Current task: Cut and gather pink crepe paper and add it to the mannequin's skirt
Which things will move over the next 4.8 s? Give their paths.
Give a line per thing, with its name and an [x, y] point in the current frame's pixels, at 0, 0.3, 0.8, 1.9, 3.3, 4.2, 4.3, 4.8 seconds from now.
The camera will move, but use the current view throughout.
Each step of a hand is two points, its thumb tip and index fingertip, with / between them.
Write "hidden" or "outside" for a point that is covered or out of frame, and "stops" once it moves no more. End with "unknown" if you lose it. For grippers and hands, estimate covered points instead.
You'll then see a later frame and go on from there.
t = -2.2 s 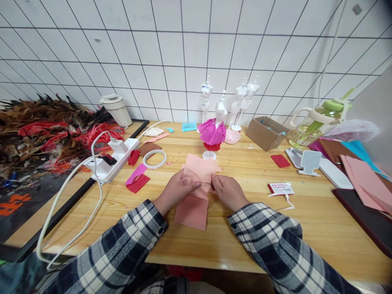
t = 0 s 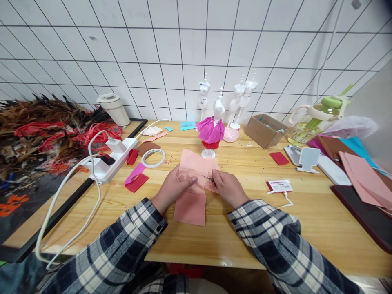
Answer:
left hand: [199, 178]/[195, 166] [199, 178]/[194, 164] [204, 183]/[201, 168] [202, 180]/[198, 173] [199, 175]/[201, 174] [204, 182]/[205, 176] [205, 183]/[202, 177] [203, 178]/[203, 178]

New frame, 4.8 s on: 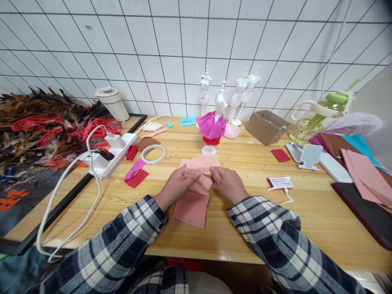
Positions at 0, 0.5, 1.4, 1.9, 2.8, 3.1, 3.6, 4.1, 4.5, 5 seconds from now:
folded pink crepe paper strip: [192, 203] [192, 204] [192, 205] [192, 207] [193, 209] [193, 209] [193, 209] [194, 208] [195, 209] [196, 210]
left hand: [203, 174]/[203, 174] [203, 176]/[204, 173] [207, 182]/[206, 173] [207, 182]/[205, 174] [209, 184]/[207, 173] [209, 184]/[208, 176] [210, 186]/[210, 178] [203, 178]/[203, 175] [206, 181]/[206, 175] [207, 183]/[208, 174]

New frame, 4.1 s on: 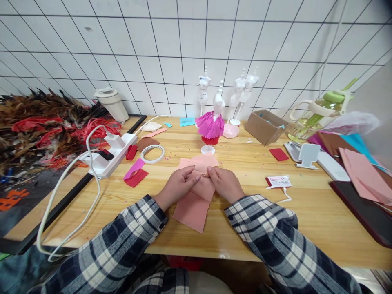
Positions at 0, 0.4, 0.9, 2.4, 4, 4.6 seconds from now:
folded pink crepe paper strip: [193, 207] [194, 208] [195, 209] [196, 211] [195, 193] [189, 190]
small black thread snips: [206, 176] [206, 177] hidden hidden [220, 167] [212, 174]
left hand: [202, 177]/[201, 174] [204, 180]/[205, 175] [205, 182]/[207, 173] [207, 184]/[210, 174] [199, 178]/[204, 175] [194, 170]/[195, 161]
right hand: [209, 168]/[208, 179] [208, 168]/[208, 181] [207, 170]/[206, 181] [205, 170]/[206, 182] [222, 157]/[212, 164] [215, 163]/[217, 180]

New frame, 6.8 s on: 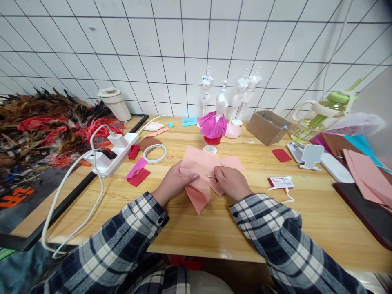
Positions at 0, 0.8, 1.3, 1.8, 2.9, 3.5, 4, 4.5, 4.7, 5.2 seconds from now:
folded pink crepe paper strip: [198, 189] [197, 193] [199, 195] [199, 195] [200, 198] [201, 200] [202, 202] [201, 204] stops
left hand: [202, 176]/[200, 164] [203, 179]/[202, 165] [205, 179]/[204, 165] [204, 180]/[201, 164] [208, 182]/[204, 164] [209, 185]/[206, 167] [209, 187]/[207, 170] [211, 188]/[209, 170] [211, 189]/[209, 171] [211, 189]/[210, 176]
right hand: [215, 168]/[215, 180] [213, 169]/[213, 180] [214, 170]/[214, 181] [214, 170]/[214, 180] [212, 173]/[212, 181] [211, 174]/[210, 181] [209, 176]/[207, 180] [210, 177]/[207, 178] [210, 177]/[207, 178] [212, 178]/[211, 181]

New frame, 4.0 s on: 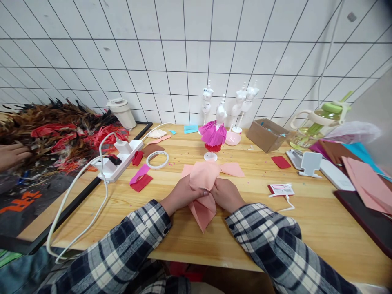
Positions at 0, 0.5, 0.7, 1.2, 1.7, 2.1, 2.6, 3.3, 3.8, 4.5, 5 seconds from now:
folded pink crepe paper strip: [203, 208] [202, 210] [203, 211] [203, 212] [198, 211] [196, 209] [196, 210] [197, 212] [198, 215] stops
left hand: [210, 193]/[208, 176] [212, 194]/[210, 177] [212, 195]/[210, 178] [212, 195]/[211, 182] [205, 183]/[206, 166] [205, 183]/[202, 163] [206, 186]/[198, 161] [208, 189]/[200, 162] [209, 193]/[203, 164] stops
right hand: [210, 182]/[208, 186] [211, 184]/[208, 184] [211, 184]/[208, 184] [213, 185]/[212, 188] [212, 181]/[208, 180] [211, 181]/[207, 178] [211, 183]/[209, 183] [212, 182]/[212, 187] [212, 179]/[212, 187] stops

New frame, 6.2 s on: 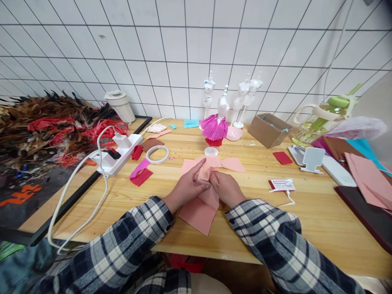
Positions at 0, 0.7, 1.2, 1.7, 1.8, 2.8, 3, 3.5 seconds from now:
folded pink crepe paper strip: [198, 212] [199, 213] [198, 213] [198, 210] [198, 211] [148, 155] [150, 153] [150, 153]
small black thread snips: hidden hidden hidden [224, 166] [229, 162] [202, 176] [215, 170] [215, 170]
pink crepe paper piece: [233, 164] [233, 164] [233, 164] [233, 164] [233, 164] [233, 164] [233, 164] [204, 159]
pink crepe paper piece: hidden hidden hidden [219, 182] [219, 182] [219, 182] [198, 181] [181, 151]
left hand: [210, 187]/[204, 159] [211, 189]/[206, 162] [211, 191]/[208, 163] [201, 183]/[205, 176] [203, 197]/[208, 188] [169, 165]/[178, 165] [188, 191]/[197, 183] [172, 162]/[174, 162]
right hand: [210, 172]/[209, 181] [210, 173]/[210, 183] [209, 174]/[210, 183] [229, 161]/[224, 163] [235, 157]/[229, 157] [203, 175]/[203, 162] [213, 169]/[216, 154] [216, 174]/[210, 167]

